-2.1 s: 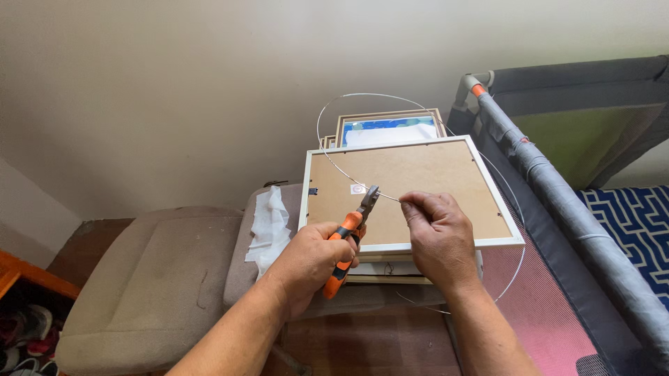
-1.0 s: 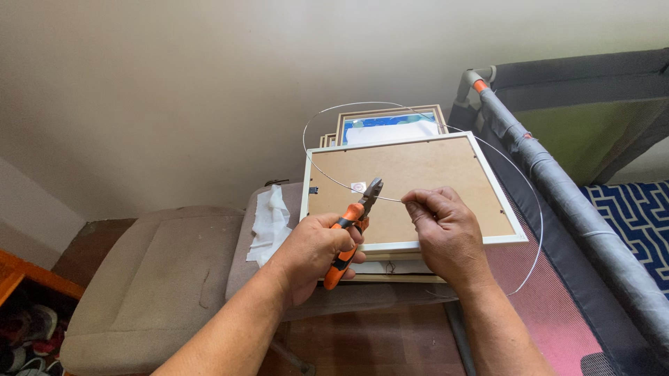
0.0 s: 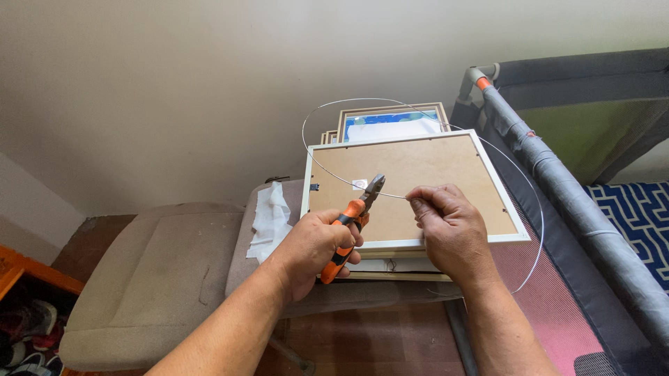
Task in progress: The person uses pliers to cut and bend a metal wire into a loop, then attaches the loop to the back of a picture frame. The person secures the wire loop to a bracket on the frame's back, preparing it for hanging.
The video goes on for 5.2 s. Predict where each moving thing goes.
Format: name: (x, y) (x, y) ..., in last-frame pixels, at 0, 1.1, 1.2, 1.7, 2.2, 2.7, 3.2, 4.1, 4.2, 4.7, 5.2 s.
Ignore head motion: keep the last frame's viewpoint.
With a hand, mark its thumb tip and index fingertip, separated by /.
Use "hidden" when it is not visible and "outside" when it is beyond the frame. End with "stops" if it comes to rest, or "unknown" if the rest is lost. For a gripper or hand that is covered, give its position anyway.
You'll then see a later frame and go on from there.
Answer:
orange and black pliers: (353, 217) (354, 220) (355, 220) (353, 228) (356, 225) (362, 222) (345, 240) (284, 201) (288, 208) (300, 214) (282, 248)
long curved metal wire: (402, 104) (388, 111) (389, 107) (395, 111) (388, 113) (393, 112) (385, 105) (380, 125) (374, 123) (371, 121) (382, 118)
left hand: (349, 243)/(360, 235) (372, 238)/(363, 235) (373, 240)/(367, 233) (367, 245)/(364, 244) (372, 240)/(372, 241) (381, 235)/(376, 238) (348, 254)/(359, 252) (290, 216)/(278, 198) (289, 224)/(283, 206) (307, 223)/(296, 212) (374, 200)/(377, 204)
right hand: (414, 200)/(406, 201) (415, 197)/(409, 195) (415, 197)/(410, 196) (410, 199)/(405, 195) (420, 191)/(419, 183) (424, 182)/(427, 176) (428, 188)/(432, 183) (429, 189)/(431, 183) (426, 188)/(427, 181) (426, 187)/(427, 180) (443, 179)/(443, 175)

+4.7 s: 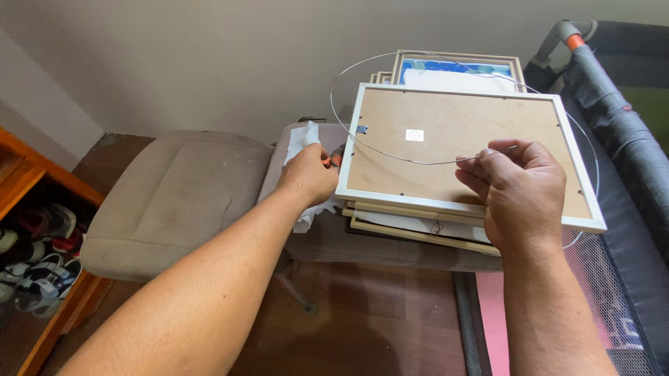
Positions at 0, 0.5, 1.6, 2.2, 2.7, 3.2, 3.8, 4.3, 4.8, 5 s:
orange and black pliers: (333, 161) (314, 197) stops
long curved metal wire: (444, 56) (450, 61) (466, 32) (451, 51) (452, 62) stops
short piece of metal wire: hidden hidden hidden (480, 157) (448, 164) (421, 164) (434, 155) (441, 153) (445, 149) (458, 146)
left hand: (336, 174)/(325, 161) (422, 157)/(422, 163) (416, 165)/(417, 171) (413, 174)/(415, 173) (406, 157)/(410, 134) (400, 160)/(401, 162) (421, 156)/(414, 150) (433, 150)/(420, 153) (441, 153)/(424, 159) (443, 155)/(429, 163)
right hand: (486, 150)/(488, 143) (511, 143)/(511, 138) (507, 141)/(506, 133) (488, 136)/(481, 119) (446, 165)/(437, 156) (437, 178)/(433, 168) (445, 163)/(450, 163) (452, 161)/(457, 169) (455, 158)/(452, 176) (463, 147)/(452, 168)

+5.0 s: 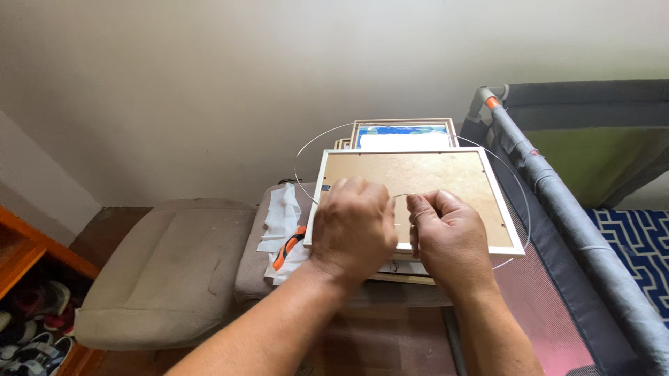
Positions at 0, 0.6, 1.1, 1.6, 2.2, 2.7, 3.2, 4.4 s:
orange and black pliers: (292, 242) (292, 242) (292, 242) (292, 242) (292, 242) (292, 242) (292, 242) (328, 236)
short piece of metal wire: (402, 194) (419, 190) (412, 193) (401, 200) (372, 220) (260, 268) (269, 284) (348, 225)
left hand: (390, 202)/(381, 210) (370, 207)/(364, 198) (382, 206)/(387, 211) (370, 202)/(373, 211) (341, 189)/(348, 194) (209, 249)/(225, 250) (231, 254)/(246, 260) (312, 231)/(308, 232)
right hand: (408, 194)/(403, 211) (412, 197)/(407, 202) (410, 197)/(402, 198) (403, 200)/(398, 198) (384, 213)/(363, 210) (278, 275)/(263, 267) (319, 269)/(281, 267) (364, 213)/(348, 220)

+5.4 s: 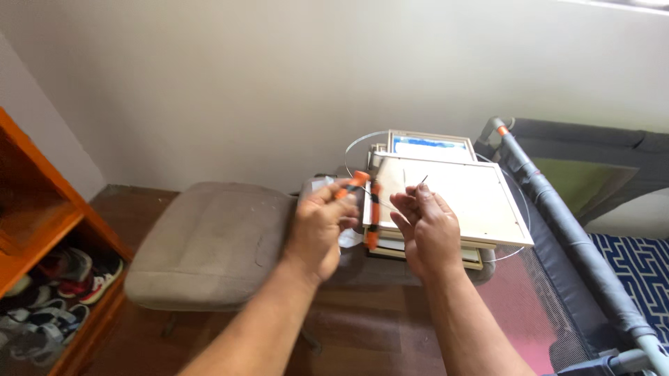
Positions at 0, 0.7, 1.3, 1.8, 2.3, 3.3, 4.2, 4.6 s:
orange and black pliers: (366, 195) (389, 234) (347, 321) (379, 335) (370, 356) (389, 345) (401, 327) (410, 307)
short piece of metal wire: (412, 190) (530, 168) (540, 257) (546, 293) (554, 278) (557, 288) (572, 271) (546, 261)
left hand: (352, 195)/(360, 178) (390, 262)/(411, 212) outside/(384, 348) outside outside outside outside/(375, 374) outside/(381, 314)
right hand: (426, 189)/(411, 191) (585, 151)/(538, 168) (625, 230)/(569, 276) (631, 247)/(569, 286) (655, 253)/(581, 295) (645, 246)/(583, 300) (667, 206)/(616, 285) (614, 214)/(551, 264)

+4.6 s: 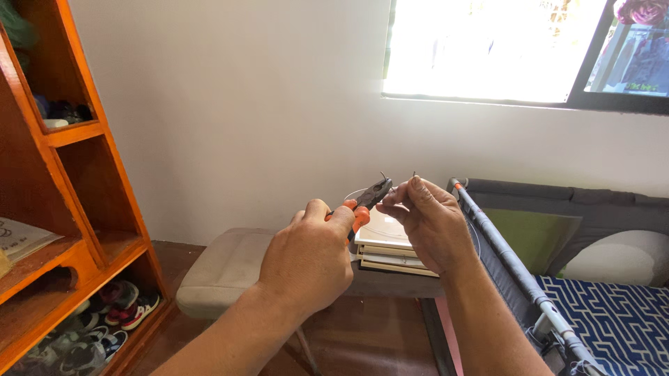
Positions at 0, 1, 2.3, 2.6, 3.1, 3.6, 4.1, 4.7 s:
orange and black pliers: (356, 216) (355, 209) (353, 212) (351, 223) (370, 231) stops
left hand: (342, 237)/(345, 217) (337, 241)/(348, 213) (333, 241)/(341, 224) (345, 244)/(365, 226) (360, 238)/(376, 231) stops
right hand: (419, 178)/(400, 195) (426, 175)/(403, 192) (415, 175)/(398, 195) (435, 175)/(417, 194) (435, 175)/(418, 192) (432, 176)/(412, 195) stops

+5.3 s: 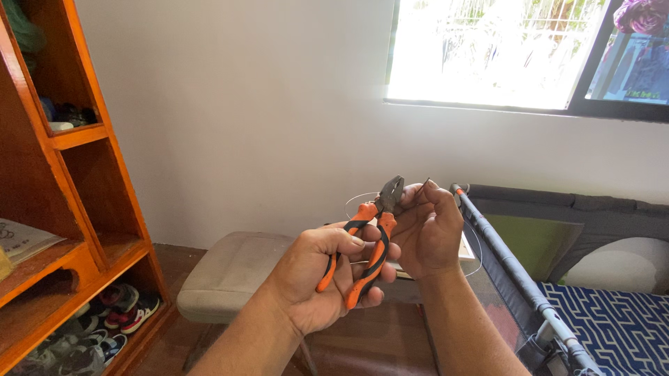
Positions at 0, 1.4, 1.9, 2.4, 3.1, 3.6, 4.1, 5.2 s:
orange and black pliers: (370, 229) (364, 231) (366, 229) (334, 200) (328, 190) (338, 222) (351, 229) (351, 228)
short piece of metal wire: (411, 203) (399, 208) (402, 203) (366, 206) (356, 215) (387, 207) stops
left hand: (357, 241)/(376, 231) (366, 247)/(372, 247) (364, 243)/(375, 241) (354, 205)/(356, 208) (342, 203)/(345, 211) (351, 239)/(353, 237) (362, 261)/(359, 241) (353, 253)/(349, 242)
right hand: (429, 184)/(408, 199) (415, 188)/(399, 202) (419, 188)/(402, 195) (382, 201)/(384, 195) (378, 207)/(367, 211) (406, 203)/(396, 202) (407, 200)/(394, 202) (409, 197)/(392, 206)

